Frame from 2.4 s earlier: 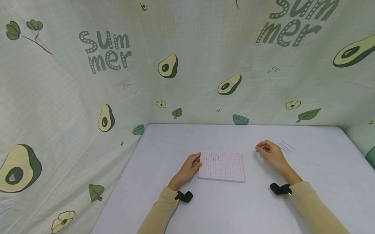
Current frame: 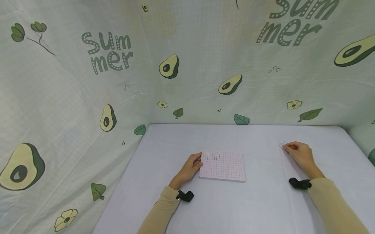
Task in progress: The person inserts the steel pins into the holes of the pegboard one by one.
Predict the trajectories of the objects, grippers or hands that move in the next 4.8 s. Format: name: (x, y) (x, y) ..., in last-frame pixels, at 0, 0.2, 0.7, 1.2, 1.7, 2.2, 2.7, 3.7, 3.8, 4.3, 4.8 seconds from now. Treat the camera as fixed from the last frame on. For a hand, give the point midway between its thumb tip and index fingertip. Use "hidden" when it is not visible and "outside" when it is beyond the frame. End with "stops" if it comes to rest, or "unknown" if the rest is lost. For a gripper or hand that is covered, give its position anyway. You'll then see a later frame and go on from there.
thin steel pin: hidden hidden hidden (282, 148) (283, 148) (284, 146) (288, 142) (271, 143) (267, 145) (250, 148) (233, 153)
right hand: (290, 147) (289, 147) (289, 149) (289, 150) (289, 150) (291, 148) (295, 144) (277, 141) (274, 141) (255, 145) (237, 152)

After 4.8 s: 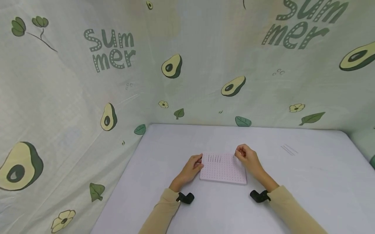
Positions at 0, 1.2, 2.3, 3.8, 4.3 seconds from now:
thin steel pin: (235, 155) (223, 159) stops
right hand: (239, 154) (226, 159) (231, 162) (291, 150) (294, 150)

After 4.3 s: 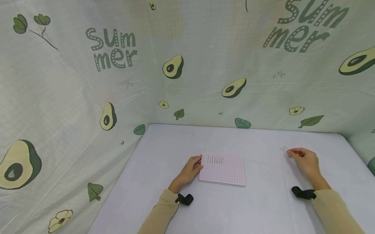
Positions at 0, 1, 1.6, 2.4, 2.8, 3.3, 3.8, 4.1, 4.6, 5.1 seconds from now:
thin steel pin: (284, 151) (284, 151) (284, 151) (285, 152) (285, 152) (285, 152) (286, 150) (287, 148) (278, 150) (265, 151)
right hand: (294, 152) (291, 152) (291, 153) (291, 154) (291, 154) (291, 154) (294, 152) (293, 150) (284, 147) (271, 148)

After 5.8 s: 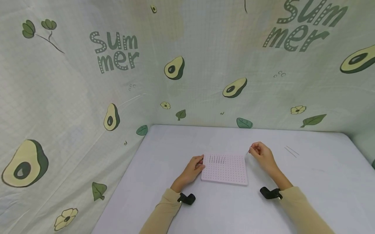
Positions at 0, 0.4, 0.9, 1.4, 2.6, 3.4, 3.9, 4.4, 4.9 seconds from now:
thin steel pin: (248, 153) (236, 156) (228, 160) stops
right hand: (254, 150) (241, 154) (232, 159) (230, 160) (235, 158) (260, 149) (276, 146) (289, 147) (296, 148)

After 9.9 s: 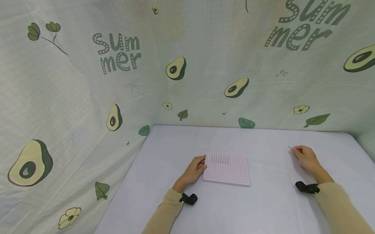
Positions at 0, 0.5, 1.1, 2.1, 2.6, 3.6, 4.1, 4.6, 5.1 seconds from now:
thin steel pin: (292, 150) (296, 147) (289, 151) (260, 157) (245, 159) (233, 159) stops
right hand: (299, 151) (302, 149) (298, 149) (266, 155) (249, 157) (237, 159) (235, 160) (234, 162) (240, 161)

